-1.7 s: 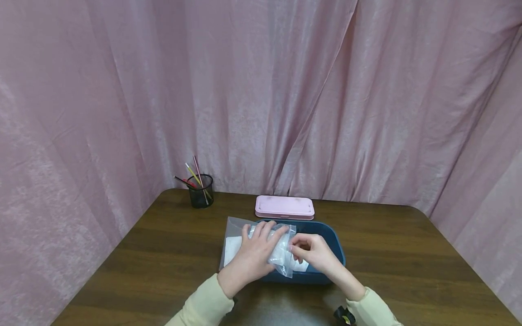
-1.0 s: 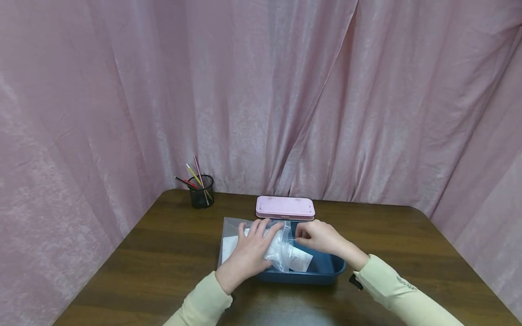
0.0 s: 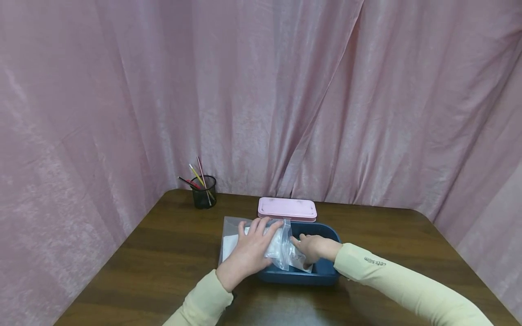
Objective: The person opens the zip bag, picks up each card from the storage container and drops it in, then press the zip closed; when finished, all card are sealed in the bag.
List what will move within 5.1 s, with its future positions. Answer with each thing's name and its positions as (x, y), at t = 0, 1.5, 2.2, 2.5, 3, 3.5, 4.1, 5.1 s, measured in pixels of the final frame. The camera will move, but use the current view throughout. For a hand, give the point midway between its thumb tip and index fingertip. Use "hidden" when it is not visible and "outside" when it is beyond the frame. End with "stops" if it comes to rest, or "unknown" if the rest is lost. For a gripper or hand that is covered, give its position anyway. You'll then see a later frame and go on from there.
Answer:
white card with butterfly print: (299, 259) (302, 255) (308, 249) (311, 246) (315, 242) (302, 246) (285, 246) (277, 240)
right hand: (294, 252) (303, 242) (314, 233) (317, 232) (322, 230) (309, 234) (296, 234) (290, 232)

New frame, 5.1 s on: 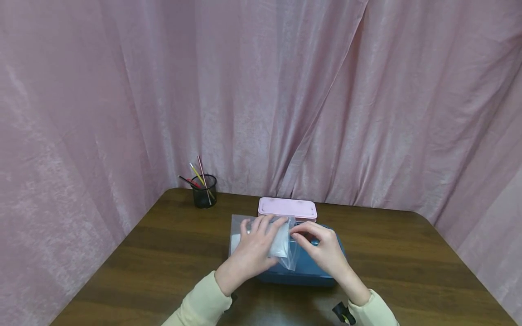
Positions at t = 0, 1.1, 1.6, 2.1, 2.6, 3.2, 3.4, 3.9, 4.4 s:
clear plastic zip bag: (263, 242) (284, 239) (286, 251) (291, 254) (289, 257) (291, 261) (291, 264) (291, 273) hidden
white card with butterfly print: (277, 242) (284, 258) (292, 272) (299, 273) (295, 278) (296, 281) (295, 284) (295, 294) hidden
left hand: (281, 239) (272, 212) (274, 222) (279, 226) (275, 225) (284, 225) (283, 226) (282, 230) unknown
right hand: (290, 234) (318, 219) (321, 218) (319, 221) (314, 227) (285, 230) stops

